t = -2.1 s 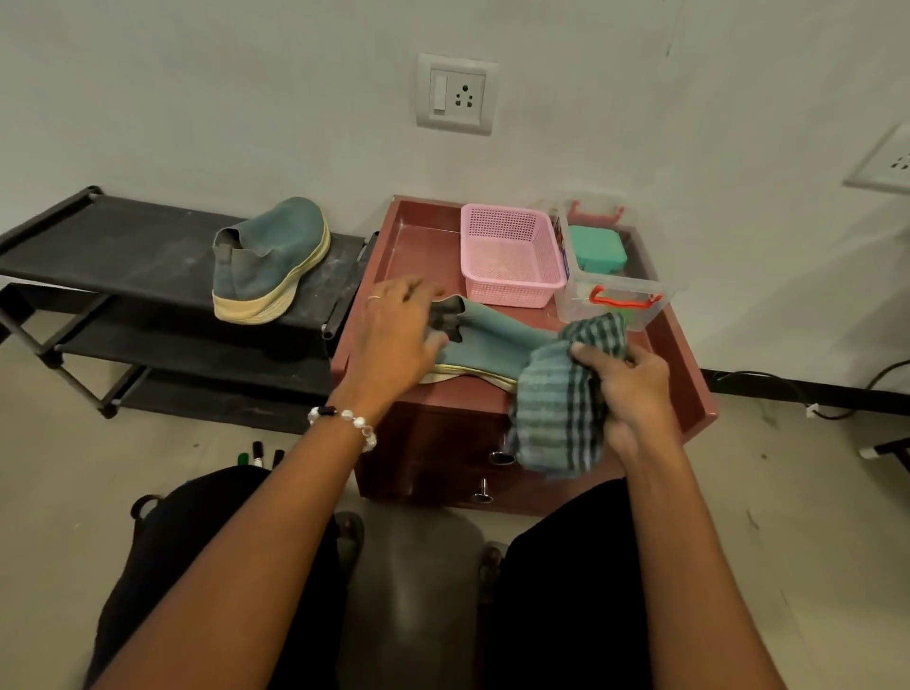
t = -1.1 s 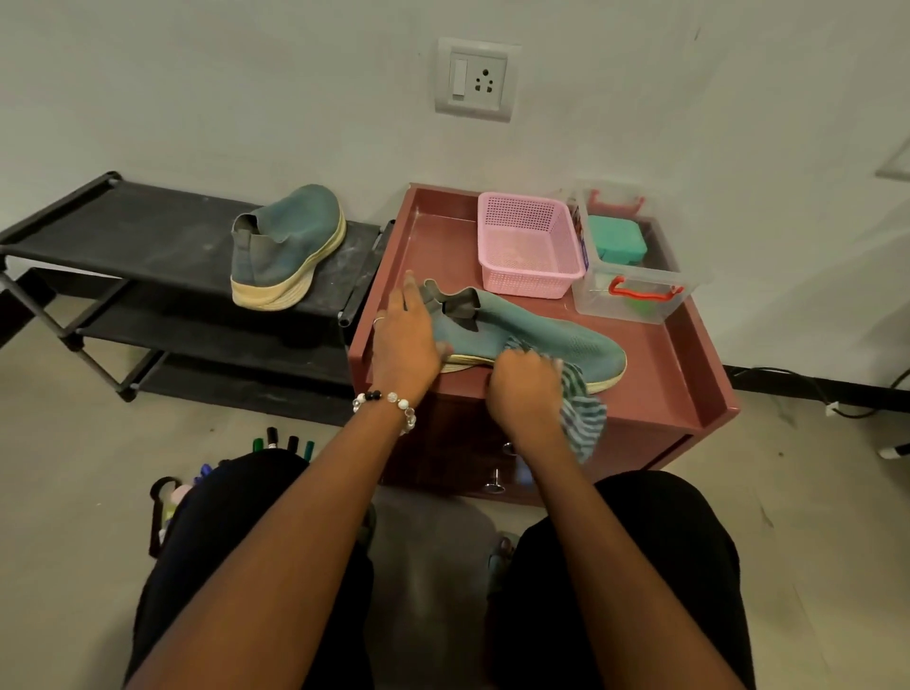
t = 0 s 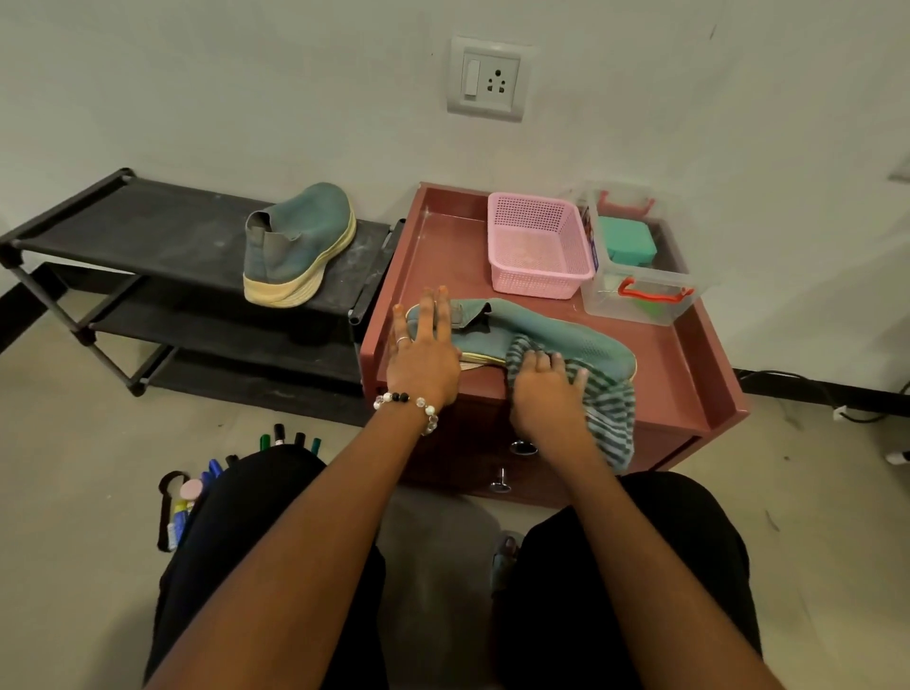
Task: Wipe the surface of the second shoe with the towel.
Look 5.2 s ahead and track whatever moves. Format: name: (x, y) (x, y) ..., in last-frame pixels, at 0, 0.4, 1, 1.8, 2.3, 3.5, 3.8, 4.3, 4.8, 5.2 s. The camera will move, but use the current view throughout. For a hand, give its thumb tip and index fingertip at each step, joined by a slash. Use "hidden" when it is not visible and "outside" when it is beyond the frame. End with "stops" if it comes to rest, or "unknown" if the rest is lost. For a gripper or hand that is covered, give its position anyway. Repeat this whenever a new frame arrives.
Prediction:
blue-green striped towel: (590, 398) (570, 411) (604, 394) (547, 407) (601, 420) (647, 414) (571, 419) (634, 389) (547, 415) (575, 371)
right hand: (531, 397)/(538, 345) (555, 396)/(538, 342) (542, 384)/(533, 361) (537, 379)/(498, 343) (597, 389)/(548, 364) (612, 384)/(605, 383) (551, 386)/(549, 392) (659, 352)/(648, 331) (530, 371)/(532, 373) (609, 346)/(584, 314)

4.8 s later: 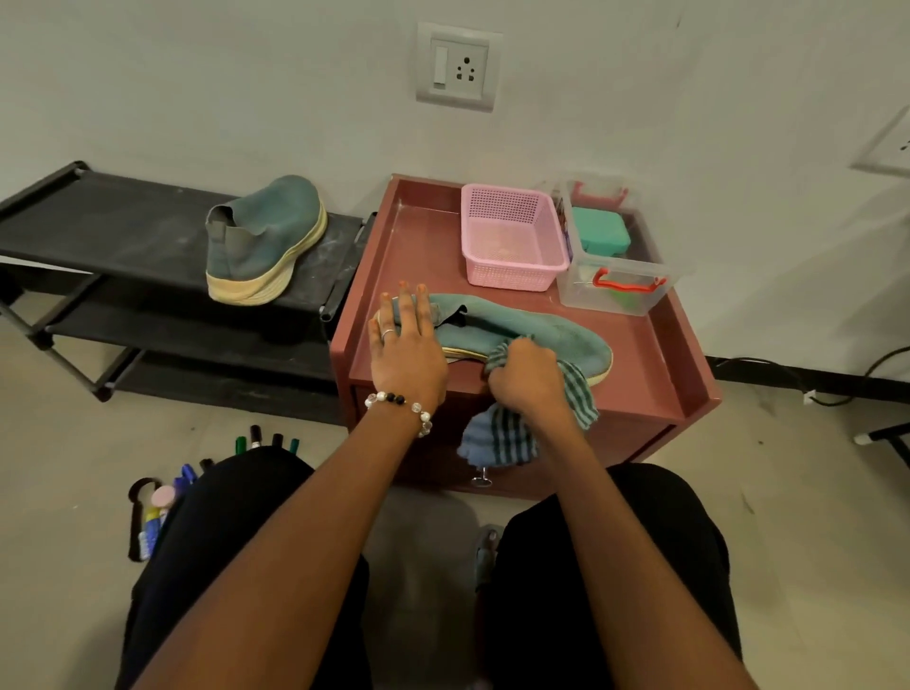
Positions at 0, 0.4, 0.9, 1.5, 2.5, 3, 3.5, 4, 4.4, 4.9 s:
blue-green striped towel: (523, 408) (548, 364) (581, 402) (546, 404) (514, 388) (607, 406) (512, 395) (531, 340) (596, 404) (509, 395)
right hand: (505, 365)/(508, 367) (582, 338)/(557, 306) (531, 385)/(531, 376) (554, 380)/(508, 353) (500, 362)/(465, 336) (604, 367)/(600, 365) (495, 362)/(488, 370) (573, 310)/(547, 285) (573, 383)/(580, 369) (491, 358)/(490, 361)

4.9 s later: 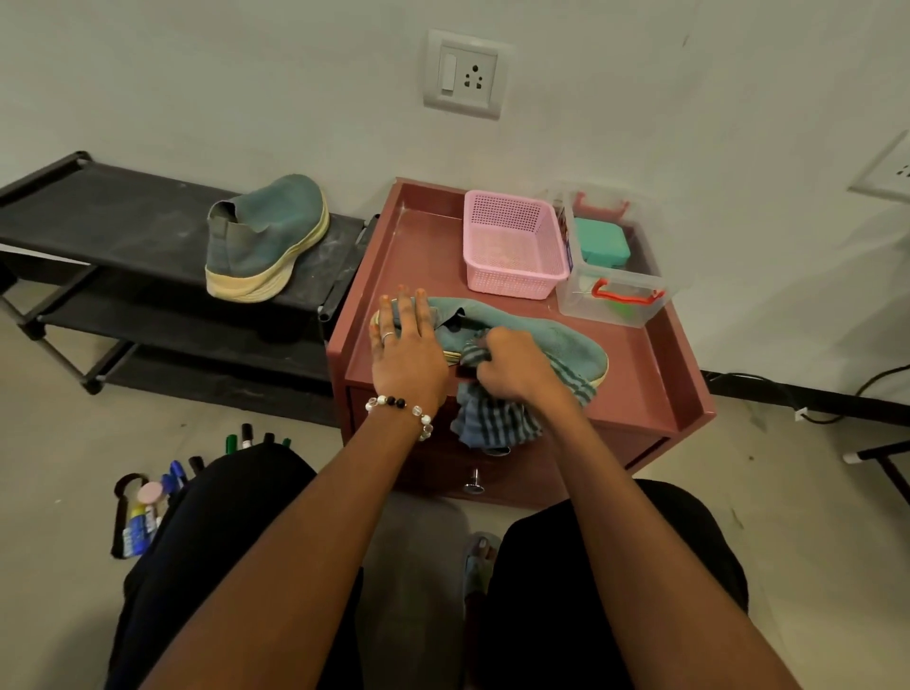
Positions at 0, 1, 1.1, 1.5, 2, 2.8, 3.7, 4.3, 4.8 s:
teal slip-on shoe: (498, 327) (509, 346) (508, 344) (497, 337) (504, 331) (500, 343) (498, 325) (493, 327) (488, 335)
blue-green striped towel: (506, 401) (604, 372) (620, 375) (571, 398) (479, 376) (590, 372) (507, 384) (552, 391) (559, 407)
right hand: (489, 364)/(488, 367) (638, 326)/(642, 313) (587, 364)/(593, 351) (505, 384)/(508, 379) (475, 354)/(456, 367) (616, 322)/(628, 323) (493, 364)/(470, 357) (494, 360)/(497, 355) (559, 367)/(527, 361)

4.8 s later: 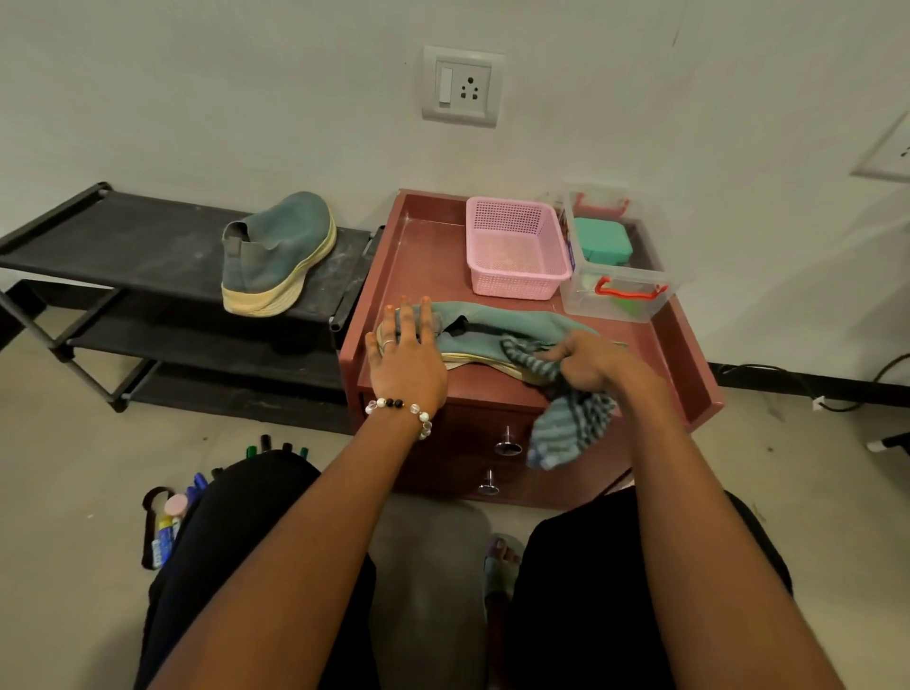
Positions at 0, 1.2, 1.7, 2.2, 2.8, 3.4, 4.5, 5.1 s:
blue-green striped towel: (566, 404) (502, 367) (574, 380) (606, 319) (555, 380) (603, 366) (500, 366) (514, 377)
left hand: (429, 348)/(419, 292) (428, 354)/(423, 294) (428, 357)/(422, 295) (426, 357)/(422, 295) (430, 353)/(421, 293) (428, 356)/(420, 293) (405, 331)/(419, 275) (411, 373)/(420, 277)
right hand: (564, 365)/(533, 361) (514, 364)/(471, 348) (522, 375)/(522, 369) (638, 305)/(642, 276) (484, 353)/(489, 356) (569, 370)/(569, 369) (469, 384)/(451, 324) (492, 391)/(483, 323)

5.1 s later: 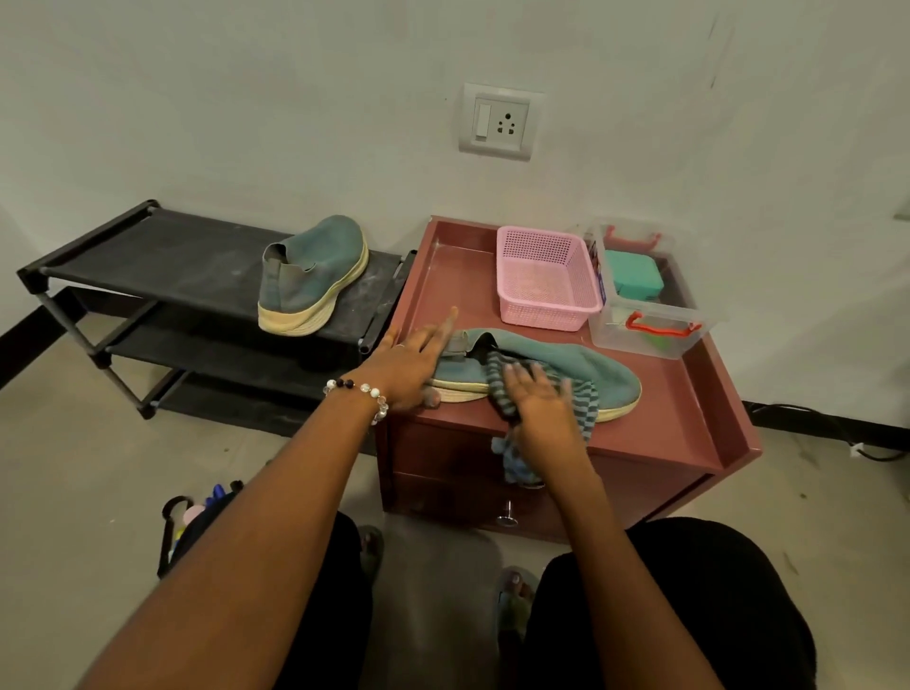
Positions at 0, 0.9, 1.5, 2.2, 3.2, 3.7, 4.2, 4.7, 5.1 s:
teal slip-on shoe: (528, 370) (533, 373) (527, 367) (531, 360) (525, 345) (516, 348) (528, 343) (520, 347) (528, 345)
blue-green striped towel: (542, 410) (627, 420) (594, 425) (601, 414) (592, 357) (547, 381) (523, 375) (544, 340) (476, 364)
left hand: (438, 399)/(452, 306) (435, 402)/(461, 307) (454, 405)/(474, 358) (463, 367)/(480, 345) (458, 359)/(477, 296) (441, 370)/(447, 293) (441, 373)/(423, 296) (439, 371)/(405, 289) (443, 357)/(409, 294)
right hand: (519, 423)/(513, 354) (637, 378)/(612, 343) (595, 384)/(564, 360) (616, 362)/(584, 329) (585, 356)/(571, 296) (556, 376)/(526, 332) (500, 374)/(490, 314) (551, 369)/(542, 328) (467, 377)/(430, 327)

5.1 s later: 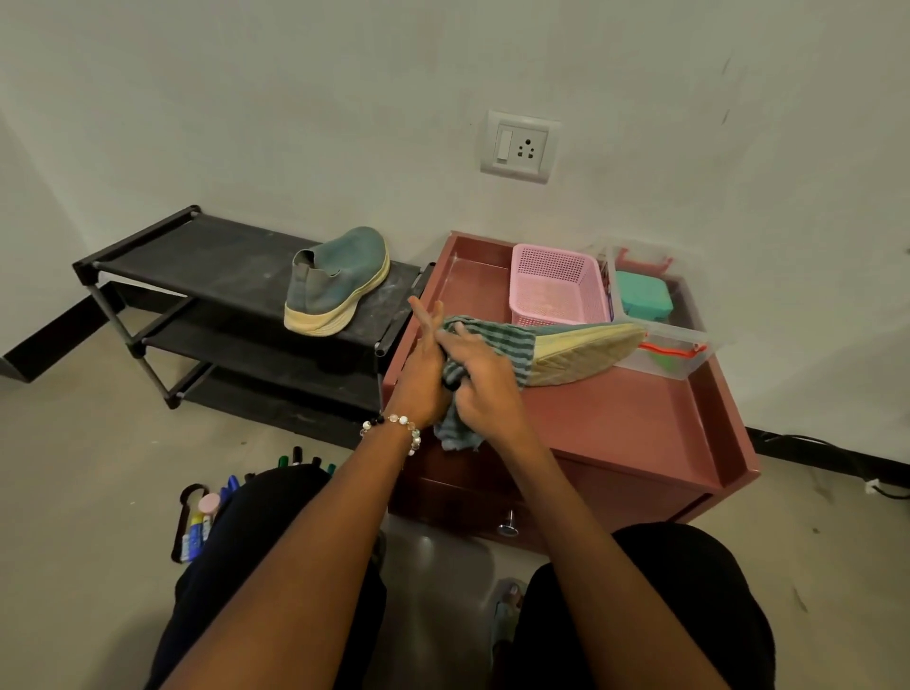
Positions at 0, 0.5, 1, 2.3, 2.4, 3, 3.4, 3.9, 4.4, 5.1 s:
blue-green striped towel: (483, 370) (640, 356) (587, 361) (560, 374) (555, 385) (564, 365) (548, 372) (611, 397) (595, 386) (623, 366)
left hand: (453, 363)/(425, 302) (459, 384)/(475, 308) (482, 376)/(501, 318) (483, 383)/(500, 321) (479, 384)/(499, 319) (478, 382)/(501, 320) (480, 382)/(502, 320) (475, 402)/(498, 335) (482, 388)/(500, 324) (485, 389)/(497, 326)
right hand: (474, 382)/(442, 333) (651, 339)/(647, 297) (553, 384)/(530, 340) (535, 390)/(529, 351) (559, 372)/(547, 340) (568, 345)/(583, 319) (553, 342)/(569, 316) (620, 348)/(601, 326) (605, 369)/(594, 325) (619, 348)/(618, 322)

